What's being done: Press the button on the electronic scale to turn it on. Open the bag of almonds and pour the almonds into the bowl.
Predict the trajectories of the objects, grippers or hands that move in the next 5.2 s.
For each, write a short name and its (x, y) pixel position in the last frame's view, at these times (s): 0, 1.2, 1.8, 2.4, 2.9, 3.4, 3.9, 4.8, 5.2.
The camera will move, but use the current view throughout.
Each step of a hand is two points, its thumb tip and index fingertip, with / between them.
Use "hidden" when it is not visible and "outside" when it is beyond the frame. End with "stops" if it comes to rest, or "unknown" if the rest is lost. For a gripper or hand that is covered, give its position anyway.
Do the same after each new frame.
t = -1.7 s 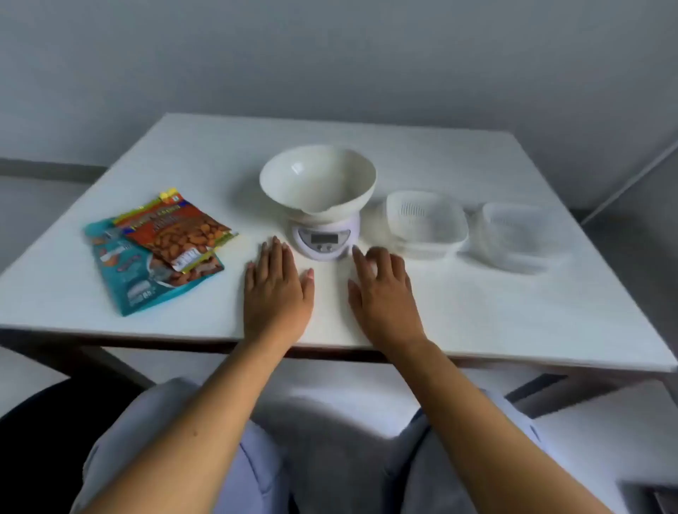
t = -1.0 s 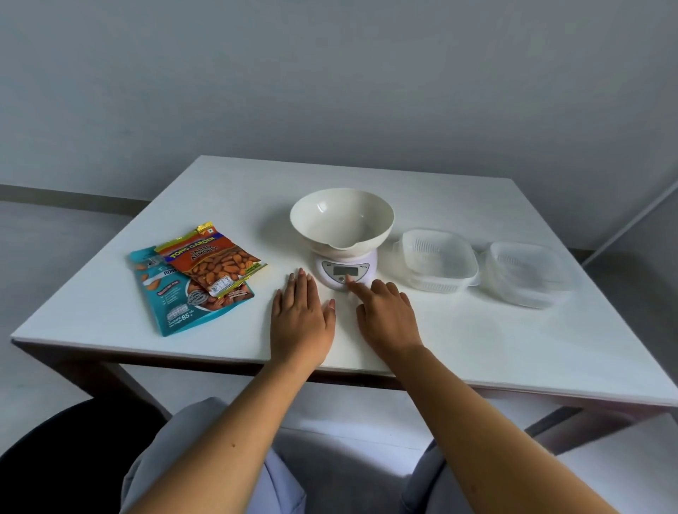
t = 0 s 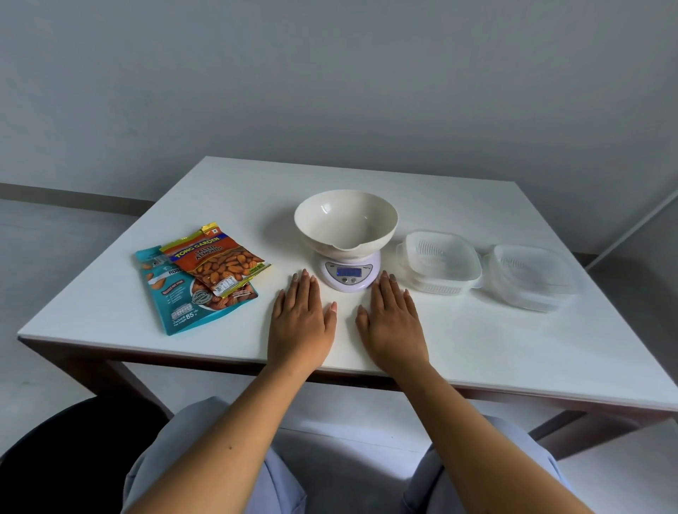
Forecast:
orange almond bag: (215, 261) (214, 260) (215, 242) (277, 255) (298, 250) (315, 201) (314, 181) (323, 188) (320, 187)
left hand: (330, 301)/(308, 271) (179, 261)/(169, 249) (185, 233)/(188, 237) (245, 229)/(250, 233) (282, 211)/(274, 207) (312, 242)/(293, 172) (302, 194)/(291, 162) (309, 197)/(331, 152) (310, 193)/(327, 154)
right hand: (364, 306)/(379, 275) (249, 276)/(261, 255) (223, 231)/(250, 204) (317, 184)/(318, 207) (336, 209)/(337, 217) (365, 189)/(350, 204) (329, 236)/(306, 212) (315, 226)/(306, 214) (311, 225)/(305, 214)

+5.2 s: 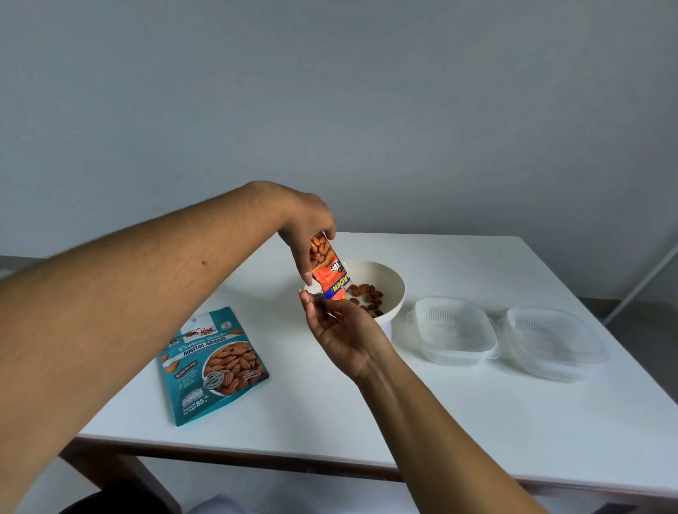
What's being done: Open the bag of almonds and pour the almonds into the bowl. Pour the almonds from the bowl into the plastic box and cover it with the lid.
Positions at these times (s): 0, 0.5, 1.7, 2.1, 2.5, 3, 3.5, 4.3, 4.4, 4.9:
orange almond bag: (327, 267) (326, 264) (316, 342) (317, 361) (314, 363) (251, 356) (262, 336) stops
clear plastic box: (452, 331) (452, 331) (452, 331) (452, 331) (452, 331) (452, 331) (452, 331) (452, 331) (452, 340) (413, 383)
clear plastic lid: (454, 323) (454, 323) (454, 323) (454, 323) (454, 323) (454, 323) (454, 323) (454, 323) (452, 333) (414, 374)
left hand: (318, 275)/(332, 235) (321, 286)/(319, 236) (316, 309)/(313, 305) (306, 287)/(302, 299) (284, 295)/(289, 310) (234, 334)/(213, 319) (262, 375)/(253, 361) (368, 410)/(342, 365) (368, 410)/(346, 368) (377, 404)/(364, 355)
right hand: (320, 305)/(313, 296) (352, 267)/(335, 273) (337, 278)/(334, 262) (325, 298)/(331, 282) (333, 295)/(325, 271) (298, 356)/(289, 348) (282, 368)/(290, 341) (430, 362)/(438, 333) (428, 375)/(435, 346) (451, 384)/(451, 362)

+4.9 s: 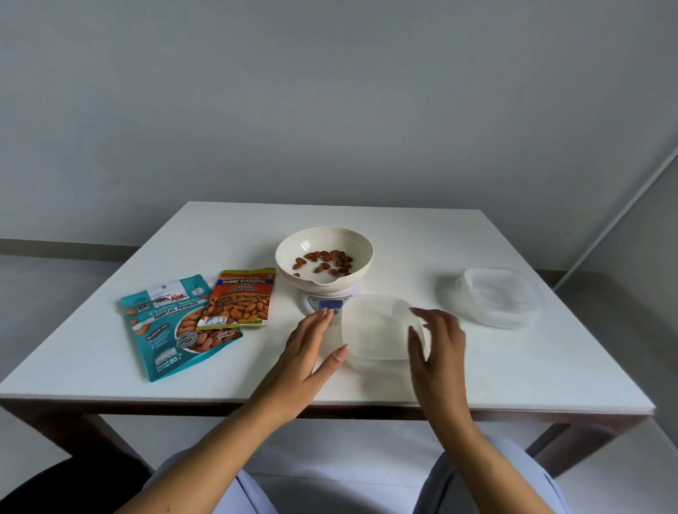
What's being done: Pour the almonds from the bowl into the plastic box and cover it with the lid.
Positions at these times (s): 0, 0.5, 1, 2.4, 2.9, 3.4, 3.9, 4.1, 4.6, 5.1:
white bowl: (324, 260) (324, 260) (324, 260) (320, 256) (326, 251) (342, 272) (349, 283) (355, 255) (327, 251) (326, 261)
clear plastic box: (379, 334) (368, 358) (351, 360) (342, 359) stops
clear plastic lid: (380, 326) (368, 349) (349, 351) (246, 327) stops
left hand: (345, 349)/(334, 310) (386, 400)/(364, 309) (389, 396)/(361, 310) (237, 314)/(246, 289) (236, 314)/(247, 288) (235, 311)/(248, 287) (238, 308)/(248, 294) (236, 311)/(245, 289) (234, 314)/(252, 291) (236, 314)/(257, 291)
right hand: (412, 330)/(412, 312) (399, 329)/(401, 347) (385, 330)/(389, 356) (364, 256)/(364, 278) (365, 275)/(367, 269) (391, 301)/(393, 279) (391, 293)/(401, 269) (390, 281)/(401, 256) (366, 261)/(368, 259) (362, 271)/(371, 267)

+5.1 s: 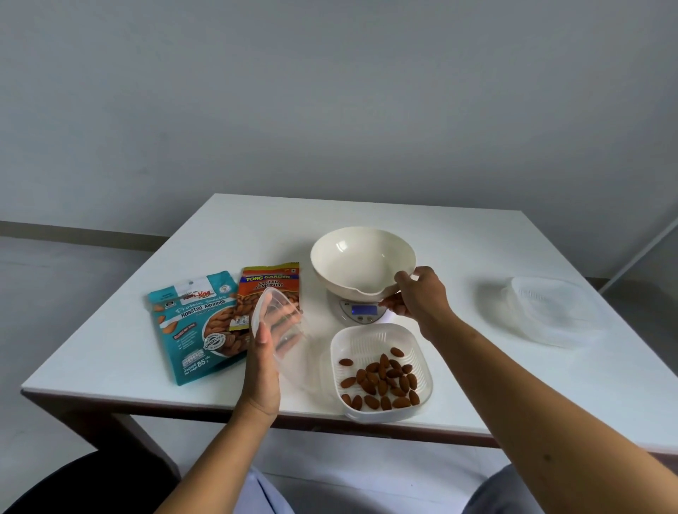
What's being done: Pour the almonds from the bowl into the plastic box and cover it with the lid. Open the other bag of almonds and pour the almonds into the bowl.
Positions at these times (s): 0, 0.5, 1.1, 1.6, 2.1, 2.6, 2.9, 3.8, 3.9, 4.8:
clear plastic box: (380, 372) (380, 372) (381, 373) (386, 378) (405, 369) (465, 331) (462, 300) (459, 292) stops
clear plastic lid: (281, 335) (282, 336) (325, 322) (384, 363) (410, 359) (465, 322) (463, 292) (461, 285) stops
left hand: (274, 325)/(293, 296) (274, 325)/(298, 299) (359, 345)/(326, 274) (436, 411)/(399, 308) (436, 403)/(394, 324) (462, 358)/(427, 306) (441, 321)/(426, 280) (437, 341)/(411, 294) (433, 346)/(409, 300) (164, 337)/(147, 329)
right hand: (401, 276)/(408, 271) (402, 276)/(405, 278) (424, 321)/(416, 341) (430, 345)/(438, 376) (446, 341)/(452, 371) (490, 338)/(501, 315) (482, 314)/(498, 293) (479, 321)/(496, 294) (476, 333)/(495, 308) (266, 329)/(271, 320)

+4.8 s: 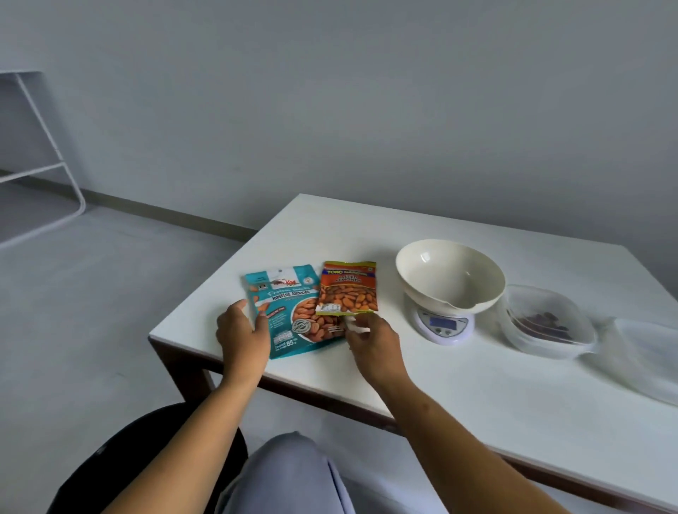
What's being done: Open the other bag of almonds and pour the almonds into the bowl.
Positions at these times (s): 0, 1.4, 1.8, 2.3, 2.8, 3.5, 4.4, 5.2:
teal almond bag: (293, 309) (345, 344) (385, 322) (406, 301) (426, 284) (425, 262) (439, 251) (431, 288)
left hand: (261, 314)/(247, 305) (309, 304)/(315, 327) (421, 338)/(365, 280) (435, 338)/(399, 272) (428, 319)/(421, 253) (431, 284)/(422, 255) (433, 261)/(432, 233) (429, 278)/(426, 269)
right hand: (351, 324)/(353, 316) (401, 262)/(401, 281) (433, 251)/(424, 269) (480, 244)/(468, 261) (496, 255)/(492, 264) (477, 272)/(480, 276) (467, 276)/(473, 280) (494, 239)/(495, 239)

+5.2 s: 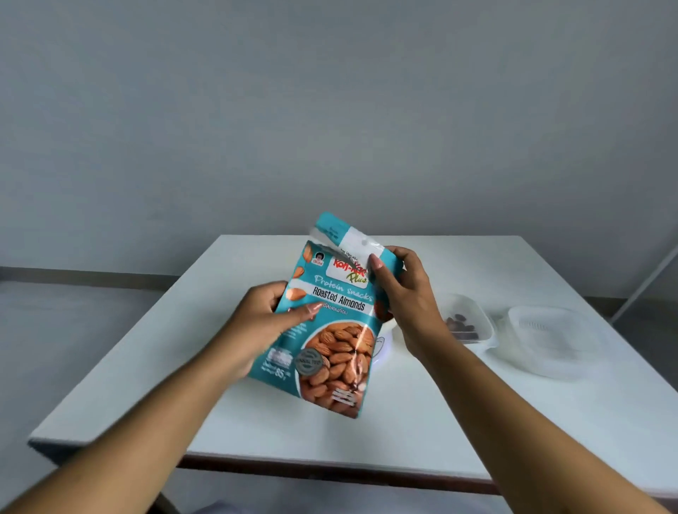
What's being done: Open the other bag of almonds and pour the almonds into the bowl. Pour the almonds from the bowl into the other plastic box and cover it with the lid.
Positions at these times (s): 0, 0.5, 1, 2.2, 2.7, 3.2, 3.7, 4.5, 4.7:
teal almond bag: (327, 321) (318, 359) (314, 357) (301, 364) (211, 370) (209, 376) (217, 374) (223, 381) (223, 381)
left hand: (320, 313)/(319, 303) (306, 291)/(306, 296) (301, 290)/(299, 294) (250, 292)/(261, 304) (175, 352)/(178, 353) (214, 377)/(205, 357) (204, 375)/(197, 352) (439, 409)/(445, 384) (437, 409)/(443, 388)
right hand: (374, 263)/(378, 261) (347, 280)/(349, 270) (342, 288)/(343, 272) (307, 306)/(318, 263) (251, 373)/(255, 351) (230, 392)/(246, 358) (249, 401)/(265, 357) (532, 342)/(543, 319) (531, 363)/(541, 337)

